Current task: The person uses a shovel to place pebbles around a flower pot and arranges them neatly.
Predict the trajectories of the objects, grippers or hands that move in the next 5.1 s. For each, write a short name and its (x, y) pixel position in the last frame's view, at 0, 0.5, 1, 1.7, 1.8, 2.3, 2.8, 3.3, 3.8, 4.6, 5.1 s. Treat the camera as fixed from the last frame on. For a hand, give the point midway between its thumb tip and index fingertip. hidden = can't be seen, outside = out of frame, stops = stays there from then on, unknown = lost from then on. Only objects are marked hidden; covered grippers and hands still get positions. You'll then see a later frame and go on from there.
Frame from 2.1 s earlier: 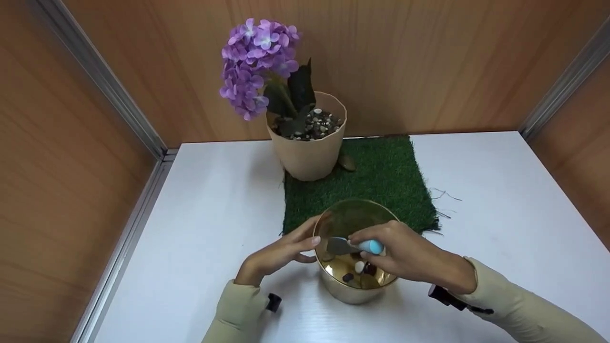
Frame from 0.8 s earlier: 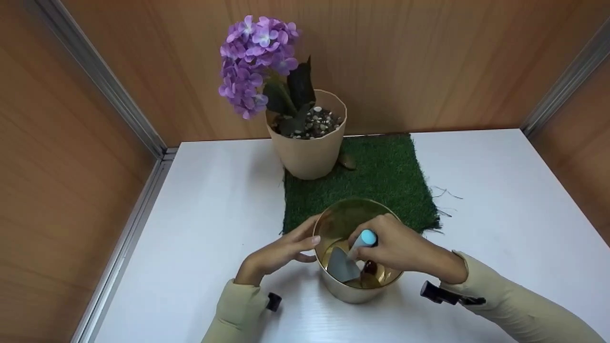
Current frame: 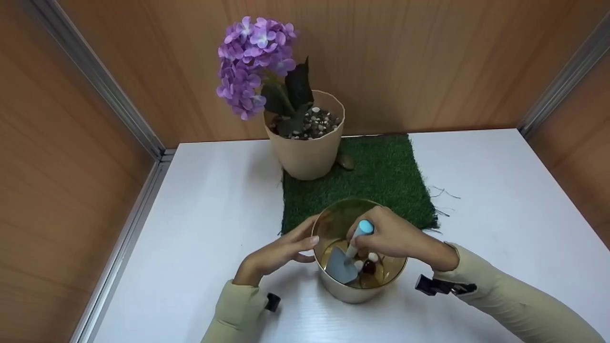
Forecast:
light blue shovel: (350, 254) (351, 256) (356, 254) (368, 249) (370, 248) (374, 242) (386, 218) (393, 202) (402, 178) (385, 174) (371, 176)
small cream pebble: hidden hidden hidden (335, 275) (335, 274) (336, 268) (343, 235) (347, 215) (355, 181) (348, 170) (338, 172)
right hand: (345, 242) (348, 242) (359, 236) (380, 223) (382, 222) (389, 217) (405, 195) (416, 181) (427, 163) (403, 163) (384, 166)

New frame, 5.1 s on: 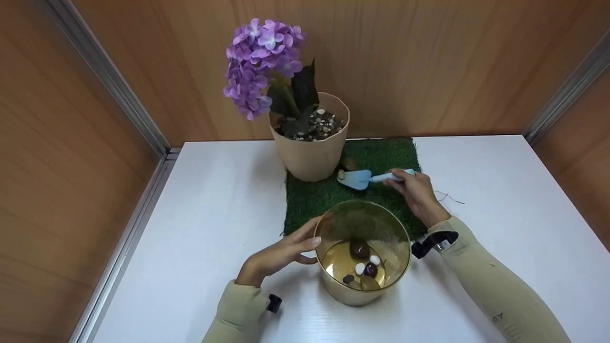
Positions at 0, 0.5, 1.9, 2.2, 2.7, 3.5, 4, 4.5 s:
light blue shovel: (375, 179) (372, 181) (394, 176) (398, 181) (386, 209) (355, 254) (354, 263) (349, 264)
right hand: (388, 169) (387, 172) (421, 166) (426, 166) (410, 189) (351, 247) (343, 257) (340, 257)

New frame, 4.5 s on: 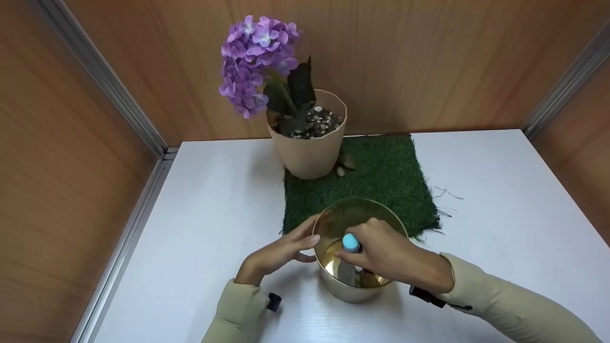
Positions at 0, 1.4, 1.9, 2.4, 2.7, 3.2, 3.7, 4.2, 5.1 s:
right hand: (339, 255) (332, 261) (333, 257) (334, 257) (338, 256) (337, 253) (334, 252) (338, 242) (334, 252)

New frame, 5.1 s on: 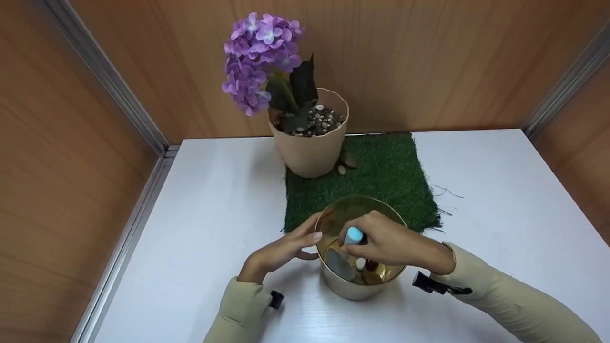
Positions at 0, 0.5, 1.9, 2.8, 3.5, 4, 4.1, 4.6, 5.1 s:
light blue shovel: (346, 255) (352, 255) (362, 251) (371, 242) (380, 230) (392, 203) (396, 196) (403, 175) (387, 180)
small dark pebble: hidden hidden hidden (333, 266) (339, 249) (346, 216) (348, 207) (358, 180) (349, 180)
right hand: (336, 250) (347, 243) (367, 233) (389, 218) (403, 206) (419, 183) (422, 177) (427, 160) (408, 166)

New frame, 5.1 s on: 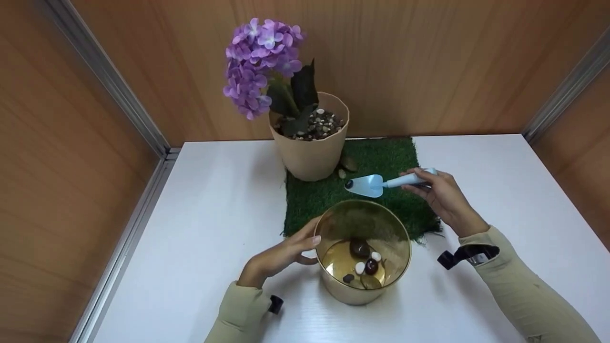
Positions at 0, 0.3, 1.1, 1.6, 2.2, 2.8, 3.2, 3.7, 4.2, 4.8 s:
light blue shovel: (387, 184) (377, 185) (366, 188) (386, 179) (405, 185) (386, 219) (373, 232) (366, 243) (364, 258) (369, 253)
small dark pebble: (349, 184) (341, 183) (332, 176) stops
right hand: (408, 171) (395, 172) (383, 176) (408, 169) (435, 166) (400, 200) (382, 217) (363, 238) (359, 258) (365, 247)

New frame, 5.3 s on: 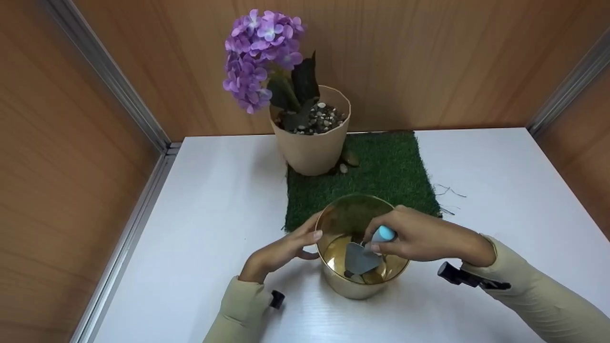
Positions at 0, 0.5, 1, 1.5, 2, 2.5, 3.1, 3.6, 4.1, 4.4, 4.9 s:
light blue shovel: (369, 252) (372, 249) (372, 258) (366, 255) (361, 258) (358, 259) (363, 255) (370, 249) (373, 247) stops
large olive-green pebble: (372, 277) (372, 277) hidden hidden hidden hidden hidden (344, 274) (342, 272) (339, 269) (339, 265)
right hand: (364, 247) (366, 241) (360, 251) (360, 247) (357, 250) (355, 250) (364, 238) (379, 226) (386, 221) (387, 219) (392, 219)

